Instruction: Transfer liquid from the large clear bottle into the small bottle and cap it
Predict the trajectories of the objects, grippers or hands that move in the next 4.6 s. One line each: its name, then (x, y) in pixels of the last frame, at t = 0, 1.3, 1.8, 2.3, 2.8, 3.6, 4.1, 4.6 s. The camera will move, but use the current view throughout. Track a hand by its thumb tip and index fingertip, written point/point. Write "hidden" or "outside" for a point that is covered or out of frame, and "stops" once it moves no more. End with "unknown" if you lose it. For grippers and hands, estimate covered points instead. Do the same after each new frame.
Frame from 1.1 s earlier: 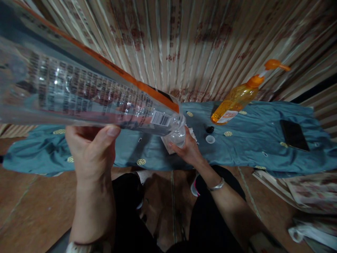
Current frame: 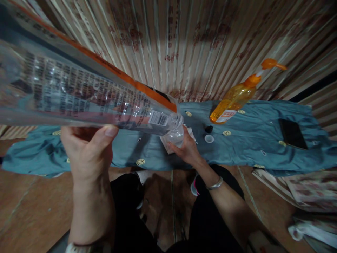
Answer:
large clear bottle with orange and grey label: (83, 87) (81, 86) (79, 83) (77, 79) (76, 78) (78, 77) (82, 73) (85, 72)
left hand: (121, 131)/(96, 109) (124, 129)/(86, 101) (123, 130)/(86, 100) (125, 133)/(86, 100) (127, 132)/(79, 84) (128, 129)/(89, 98) (131, 124)/(93, 90) (136, 127)/(83, 77)

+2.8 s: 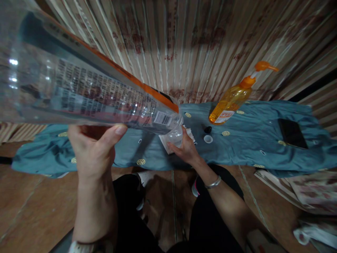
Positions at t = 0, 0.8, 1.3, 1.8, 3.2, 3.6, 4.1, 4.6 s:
large clear bottle with orange and grey label: (92, 86) (92, 84) (96, 81) (99, 81) stops
left hand: (132, 130)/(92, 90) (133, 128)/(100, 101) (135, 123)/(102, 95) (139, 125)/(95, 84) (130, 127)/(90, 96) (128, 126)/(88, 98) (131, 134)/(92, 99) (131, 127)/(94, 101)

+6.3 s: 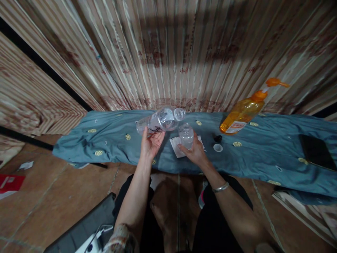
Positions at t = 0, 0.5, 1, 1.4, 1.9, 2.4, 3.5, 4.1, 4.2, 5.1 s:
large clear bottle with orange and grey label: (160, 121) (157, 123) (147, 125) (144, 124) stops
black bottle cap: (217, 138) (217, 138) (217, 138) (217, 138) (217, 138) (217, 138) hidden (192, 118) (189, 119) (188, 122)
left hand: (146, 127)/(155, 125) (148, 132)/(158, 128) (142, 134)/(154, 129) (141, 135)/(155, 130) (171, 141)/(167, 136) (192, 147)/(184, 133) (193, 151)/(182, 132) (191, 151)/(183, 132) (192, 151)/(183, 132) (192, 148)/(186, 133)

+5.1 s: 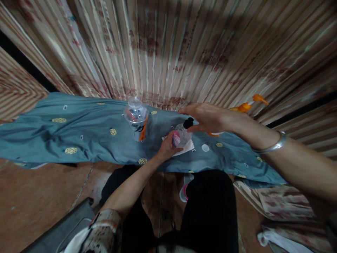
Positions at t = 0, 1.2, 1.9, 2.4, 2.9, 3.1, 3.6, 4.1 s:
white paper tissue: (185, 147) (185, 147) (185, 147) (185, 147) (185, 147) (185, 147) (182, 149) (202, 144)
right hand: (185, 127)/(178, 119) (185, 127)/(180, 123) (186, 125)/(186, 123) (186, 126)/(187, 122) (186, 121)/(186, 117) (194, 122)/(192, 119) (184, 144)/(183, 145) (203, 142)/(202, 145)

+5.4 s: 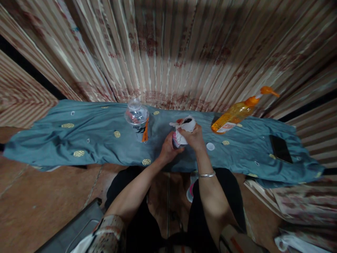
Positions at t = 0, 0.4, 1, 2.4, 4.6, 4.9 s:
small clear bottle with pink label: hidden hidden (179, 137) (180, 138) (185, 138) (187, 138)
black bottle cap: hidden hidden (184, 120) (187, 123) (189, 123) (192, 122)
white paper tissue: (184, 129) (183, 138) (182, 131) (186, 134) (186, 140) (191, 139)
right hand: (175, 128)/(178, 124) (175, 136)/(187, 128) (172, 131)/(175, 125) (176, 131)/(177, 121) (185, 132)/(187, 120) (183, 136)/(191, 122)

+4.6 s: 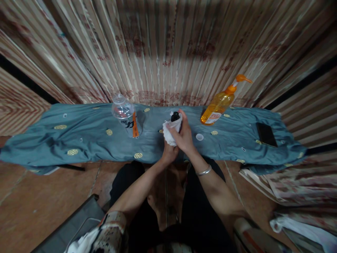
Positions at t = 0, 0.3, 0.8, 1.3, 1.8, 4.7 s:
small clear bottle with pink label: (173, 130) (175, 131) (176, 130) (172, 131) (155, 124) (218, 122)
black bottle cap: (175, 116) (178, 115) (180, 116) (173, 117) (153, 106) (231, 107)
white paper tissue: (171, 131) (176, 130) (180, 143) (181, 137) (172, 138) (172, 138)
left hand: (181, 144)/(173, 128) (177, 144)/(168, 127) (174, 136)/(172, 129) (171, 131)/(170, 126) (161, 130)/(152, 125) (205, 139)/(200, 125)
right hand: (169, 123)/(173, 113) (169, 128)/(177, 115) (173, 144)/(177, 136) (180, 139)/(173, 134) (172, 127)/(181, 116) (210, 133)/(219, 125)

